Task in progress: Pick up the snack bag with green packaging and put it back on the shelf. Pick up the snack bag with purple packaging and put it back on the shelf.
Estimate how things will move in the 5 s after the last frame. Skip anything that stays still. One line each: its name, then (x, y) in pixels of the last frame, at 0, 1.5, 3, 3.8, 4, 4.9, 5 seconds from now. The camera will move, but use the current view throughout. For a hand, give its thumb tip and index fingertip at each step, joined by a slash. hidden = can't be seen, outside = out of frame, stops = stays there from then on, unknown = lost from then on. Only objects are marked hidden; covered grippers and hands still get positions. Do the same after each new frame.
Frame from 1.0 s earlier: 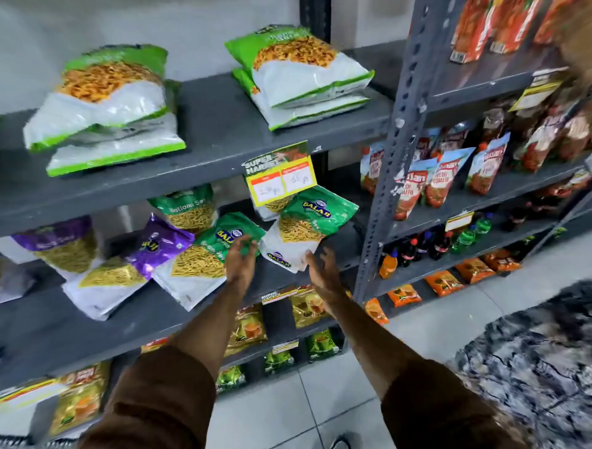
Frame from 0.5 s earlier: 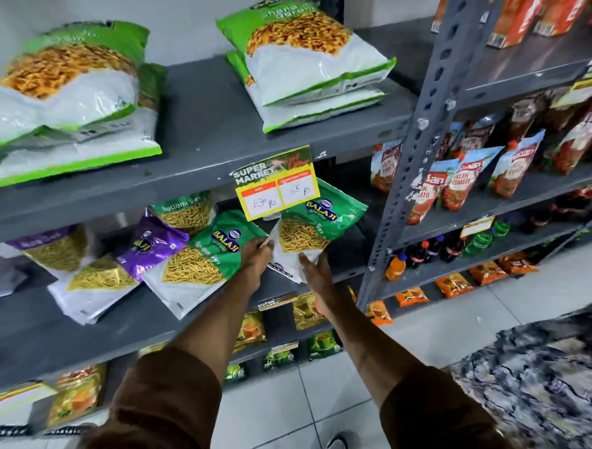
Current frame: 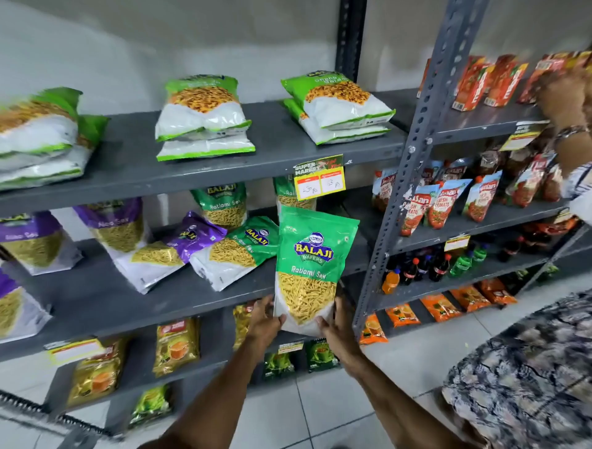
green Balaji Ratlami Sev bag: (312, 268) (327, 226) (319, 224) stops
green Balaji Ratlami Sev bag: (237, 251) (237, 251) (206, 275) (250, 235) (250, 235) (242, 232) (242, 232)
purple Balaji Aloo Sev bag: (166, 251) (166, 251) (166, 251) (166, 251) (166, 251) (161, 272) (158, 277)
left hand: (283, 320)/(274, 300) (316, 257)/(302, 239) (180, 316)/(182, 300) (239, 258)/(231, 255) (242, 255)/(236, 250) (136, 280)/(132, 281) (125, 302)/(123, 299)
right hand: (318, 320)/(330, 298) (340, 256)/(342, 241) (216, 327)/(228, 293) (267, 265)/(270, 239) (267, 264)/(274, 239) (140, 290)/(160, 274) (137, 307)/(161, 279)

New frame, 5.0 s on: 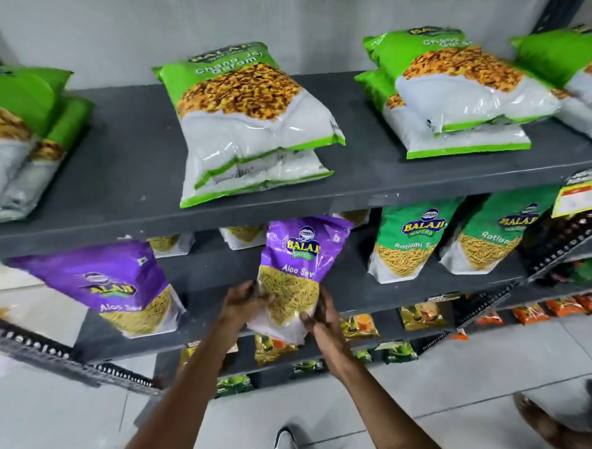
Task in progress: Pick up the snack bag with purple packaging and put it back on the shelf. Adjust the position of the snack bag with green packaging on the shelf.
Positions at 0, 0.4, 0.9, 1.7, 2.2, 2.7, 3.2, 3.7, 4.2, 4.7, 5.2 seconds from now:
green Balaji Ratlami Sev bag: (412, 237) (412, 237) (412, 237) (412, 237) (412, 237) (412, 237) (412, 237) (412, 237) (417, 234) (394, 237) (404, 237)
purple Balaji Aloo Sev bag: (295, 276) (274, 314) (268, 271) (261, 267) (257, 267) (256, 263) (256, 256) (246, 262) stops
left hand: (273, 305)/(265, 300) (269, 374)/(249, 341) (261, 314)/(235, 293) (255, 295)/(234, 268) (249, 298)/(223, 273) (234, 283)/(227, 273) (241, 292)/(240, 278) (241, 309)/(222, 300) (403, 259)/(377, 247) (386, 258)/(371, 244) (469, 265)/(457, 250)
right hand: (297, 317)/(313, 284) (310, 373)/(317, 325) (294, 311)/(297, 269) (285, 286)/(288, 260) (279, 289)/(289, 259) (277, 290)/(288, 262) (280, 294)/(284, 272) (298, 309)/(313, 270) (428, 261)/(447, 238) (401, 269)/(401, 249) (505, 257)/(522, 242)

